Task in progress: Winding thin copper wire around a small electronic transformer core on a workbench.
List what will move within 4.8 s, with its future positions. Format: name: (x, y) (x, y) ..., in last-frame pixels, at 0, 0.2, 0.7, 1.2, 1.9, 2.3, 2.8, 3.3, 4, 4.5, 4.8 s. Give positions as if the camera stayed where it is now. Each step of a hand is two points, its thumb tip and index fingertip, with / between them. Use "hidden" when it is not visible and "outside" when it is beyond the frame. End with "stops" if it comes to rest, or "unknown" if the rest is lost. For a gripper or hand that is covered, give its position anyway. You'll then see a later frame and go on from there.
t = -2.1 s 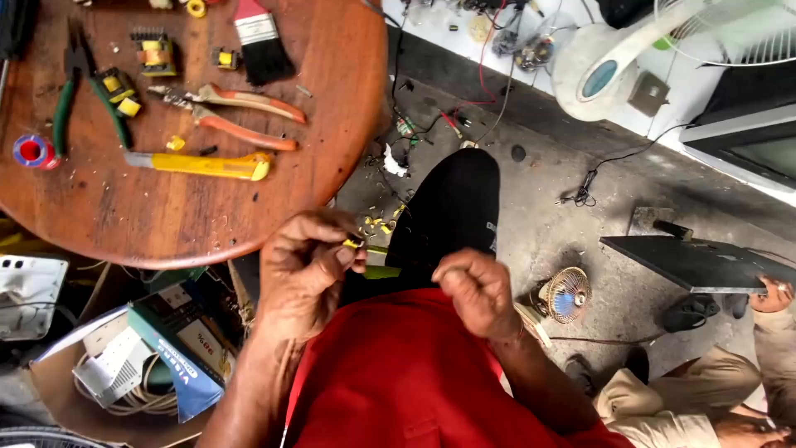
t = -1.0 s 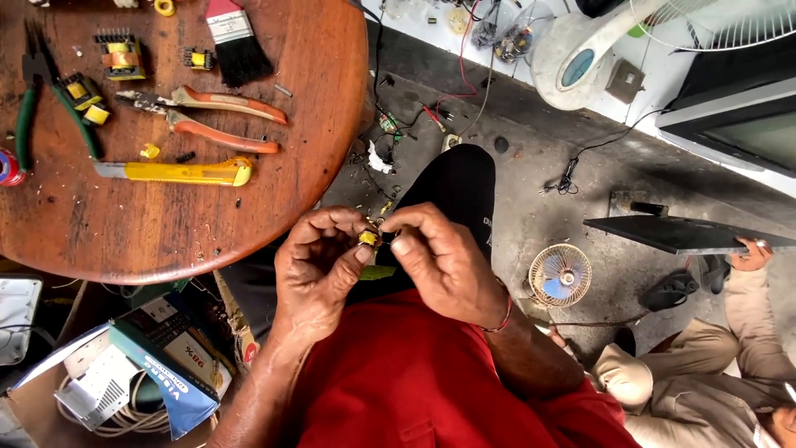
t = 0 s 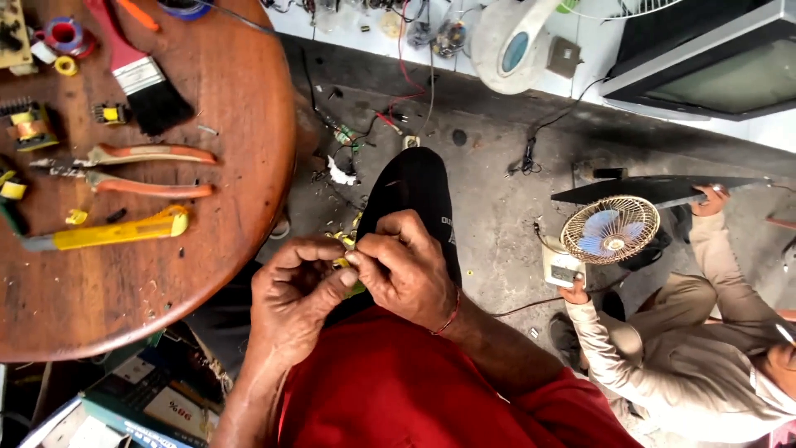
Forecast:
small yellow transformer core: (343, 260) (331, 245) (328, 255) (326, 251) (342, 250) (338, 248) (301, 248) (333, 260) (317, 254) (252, 272) (215, 282)
thin copper wire: hidden hidden (364, 209) (328, 243) (351, 235) (354, 244) (327, 253) (343, 232) (341, 243) hidden hidden
left hand: (350, 274)/(339, 255) (337, 254)/(320, 229) (336, 268)/(320, 248) (345, 267)/(318, 241) (338, 270)/(339, 240) (352, 259)/(339, 237) (316, 261)/(306, 228) (331, 269)/(332, 249) (317, 263)/(321, 227) (294, 276)/(290, 276) (215, 293)/(215, 275)
right hand: (356, 249)/(358, 249) (354, 250)/(348, 252) (345, 249)/(331, 253) (333, 246)/(323, 244) (365, 224)/(355, 225) (370, 234)/(362, 234) (351, 250)/(342, 250) (361, 204)/(349, 203) (358, 227)/(352, 226) (594, 114)/(611, 95) (686, 136)/(721, 115)

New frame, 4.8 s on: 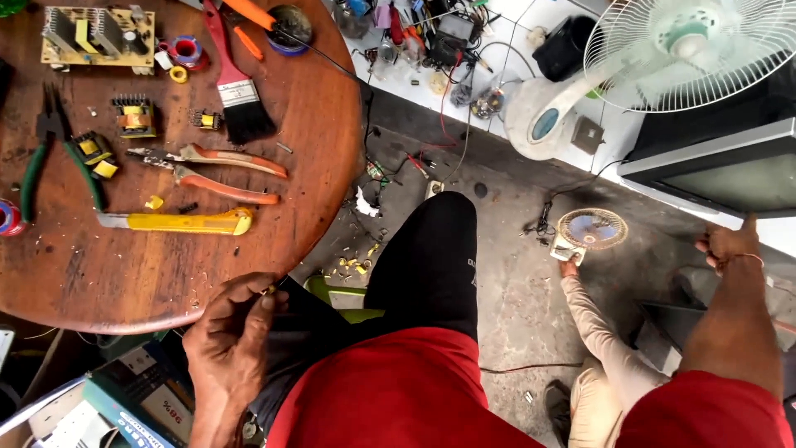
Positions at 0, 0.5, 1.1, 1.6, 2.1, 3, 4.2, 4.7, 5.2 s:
small yellow transformer core: (270, 290) (326, 273) (299, 288) (320, 291) (314, 299) (325, 290) hidden (312, 306) (305, 307)
thin copper wire: hidden hidden (307, 281) (327, 286) (330, 280) (325, 284) (353, 284) hidden hidden
left hand: (268, 301)/(271, 283) (330, 279)/(320, 260) (303, 293)/(291, 276) (335, 304)/(316, 280) (309, 298)/(309, 287) (337, 298)/(335, 277) (283, 282)/(283, 267) (311, 305)/(305, 296) (302, 307)/(306, 302)
right hand: (707, 227)/(741, 213) (384, 274)/(374, 233) (318, 289)/(307, 287) (340, 276)/(328, 279) (350, 265)/(341, 267) (337, 276)/(325, 277) (410, 247)/(391, 212) (318, 296)/(320, 299) (326, 300)/(315, 305)

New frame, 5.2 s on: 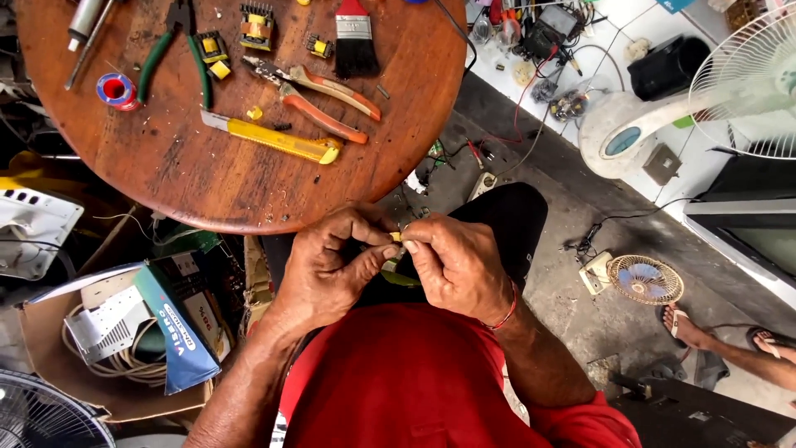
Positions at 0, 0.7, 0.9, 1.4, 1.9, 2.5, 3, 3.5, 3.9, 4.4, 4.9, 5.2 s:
small yellow transformer core: (394, 238) (391, 239) (370, 223) (375, 224) (376, 238) (349, 214) (352, 215) (349, 208) (355, 219) (359, 235) (345, 221) (359, 240)
thin copper wire: hidden hidden (391, 233) (391, 219) (380, 221) (366, 224) (359, 222) (366, 219) (362, 221) (368, 232) stops
left hand: (392, 237)/(396, 234) (383, 231)/(391, 217) (370, 226)/(365, 212) (369, 227)/(369, 217) (381, 245)/(373, 236) (338, 213)/(336, 201) (347, 223)/(343, 214) (343, 217)/(344, 198) (356, 221)/(350, 210) (359, 236)/(362, 226) (349, 231)/(346, 212) (361, 243)/(357, 232)
right hand: (411, 239)/(400, 240) (402, 230)/(396, 231) (408, 241)/(401, 240) (409, 217)/(403, 216) (387, 233)/(379, 237) (384, 226)/(377, 223) (381, 224)/(367, 221) (393, 219)/(381, 214) (373, 225)/(361, 211) (382, 224)/(368, 229) (399, 230)/(387, 227) (392, 222)/(380, 219)

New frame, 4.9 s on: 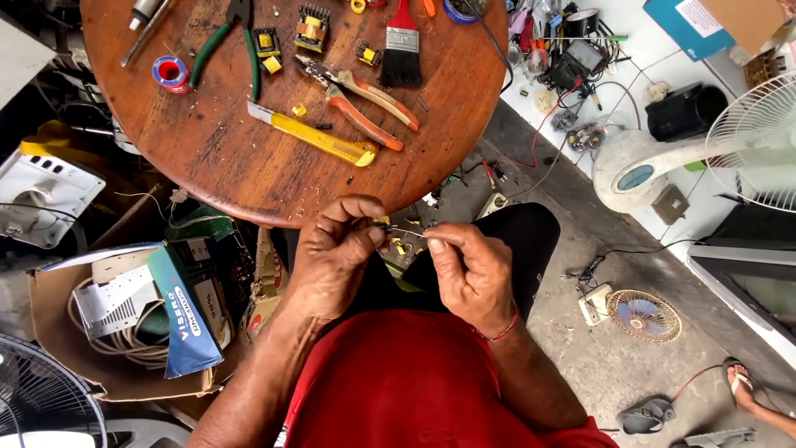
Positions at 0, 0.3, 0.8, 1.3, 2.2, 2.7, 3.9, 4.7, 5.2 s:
small yellow transformer core: (381, 221) (392, 241) (331, 201) (368, 250) (373, 230) (324, 204) (311, 219) (334, 239) (351, 230)
thin copper wire: (408, 231) (410, 230) (477, 228) hidden hidden hidden hidden hidden hidden
yellow utility knife: (313, 136) (313, 136) (313, 136) (313, 136) (313, 136) (313, 136) (376, 247) (402, 252) (413, 248)
left hand: (384, 231)/(382, 213) (394, 245)/(391, 234) (323, 206)/(319, 201) (359, 254)/(359, 245) (374, 239)/(367, 226) (322, 211)/(315, 200) (309, 226)/(304, 208) (331, 231)/(337, 227) (347, 237)/(340, 223)
right hand: (436, 236)/(424, 232) (431, 228)/(419, 224) (536, 181)/(518, 179) (688, 94)/(678, 97) (620, 198)/(614, 196) (538, 154)/(528, 145) (376, 257)/(361, 207) (372, 267)/(344, 236) (382, 261)/(357, 231)

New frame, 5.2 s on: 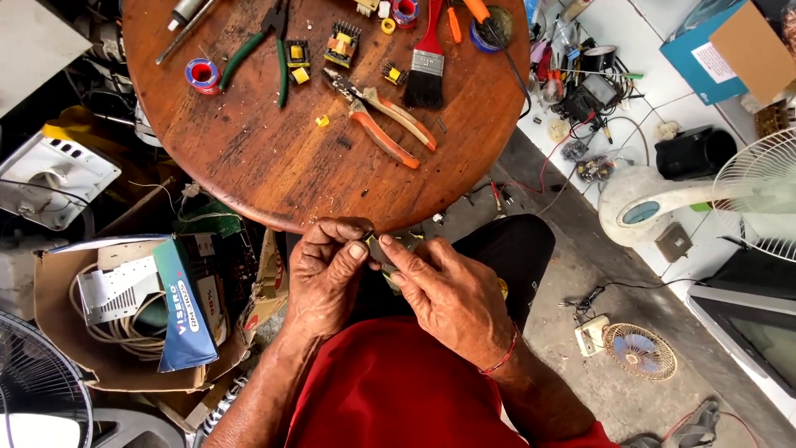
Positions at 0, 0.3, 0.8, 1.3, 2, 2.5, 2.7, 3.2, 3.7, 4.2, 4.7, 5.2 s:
small yellow transformer core: (368, 239) (373, 248) (374, 250) (382, 257) (400, 251) (402, 245) (402, 247) (389, 234) (380, 237) (377, 243) (386, 236) (381, 238)
yellow utility knife: (433, 264) (439, 261) (440, 270) (441, 273) (453, 264) (432, 266) (443, 261) (443, 265) (424, 262) (422, 272) (434, 268) (427, 273)
left hand: (364, 246)/(358, 231) (364, 256)/(362, 244) (365, 246)/(366, 240) (378, 249)/(377, 245) (396, 255)/(400, 234) (401, 251)/(402, 233) (402, 257)/(394, 250) (381, 238)/(386, 225) (383, 248)/(368, 229) (388, 252)/(373, 233) (386, 248)/(381, 225) (384, 251)/(376, 225)
right hand: (400, 273)/(378, 241) (407, 271)/(389, 244) (423, 279)/(401, 249) (415, 277)/(390, 245) (421, 257)/(420, 234) (408, 253)/(416, 236) (418, 242)/(426, 226) (416, 255)/(417, 234) (414, 271)/(407, 236) (399, 275)/(396, 237) (410, 257)/(400, 233) (413, 271)/(400, 236)

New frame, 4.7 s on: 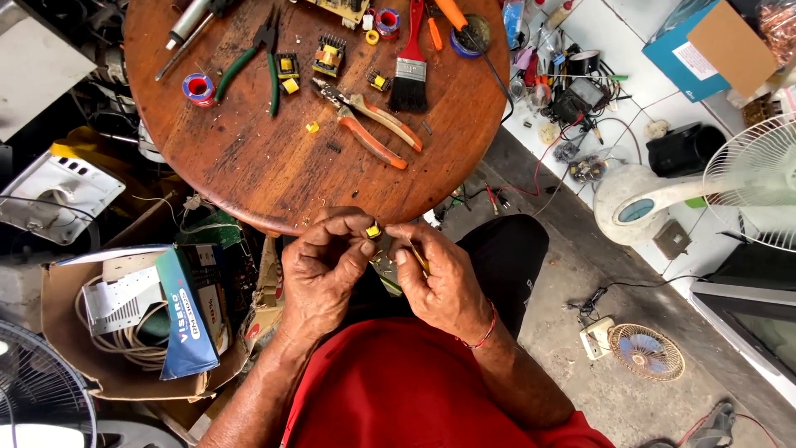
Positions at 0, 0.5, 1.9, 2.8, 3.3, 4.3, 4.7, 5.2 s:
small yellow transformer core: (373, 230) (369, 233) (357, 233) (356, 236) (356, 238) (356, 229) (361, 229) (372, 216)
yellow utility knife: (420, 259) (412, 262) (420, 271) (418, 270) (416, 275) (376, 261) (418, 259) (397, 246)
left hand: (373, 241)/(368, 220) (373, 244)/(364, 220) (346, 232)/(353, 227) (345, 234)/(351, 230) (350, 225)/(362, 235) (353, 230)/(347, 223) (353, 227)/(357, 225) (379, 236)/(371, 211)
right hand: (397, 250)/(387, 227) (398, 260)/(386, 228) (383, 266)/(365, 237) (381, 270)/(361, 244) (378, 269)/(360, 240) (371, 255)/(358, 225) (382, 253)/(365, 227) (393, 245)/(381, 212)

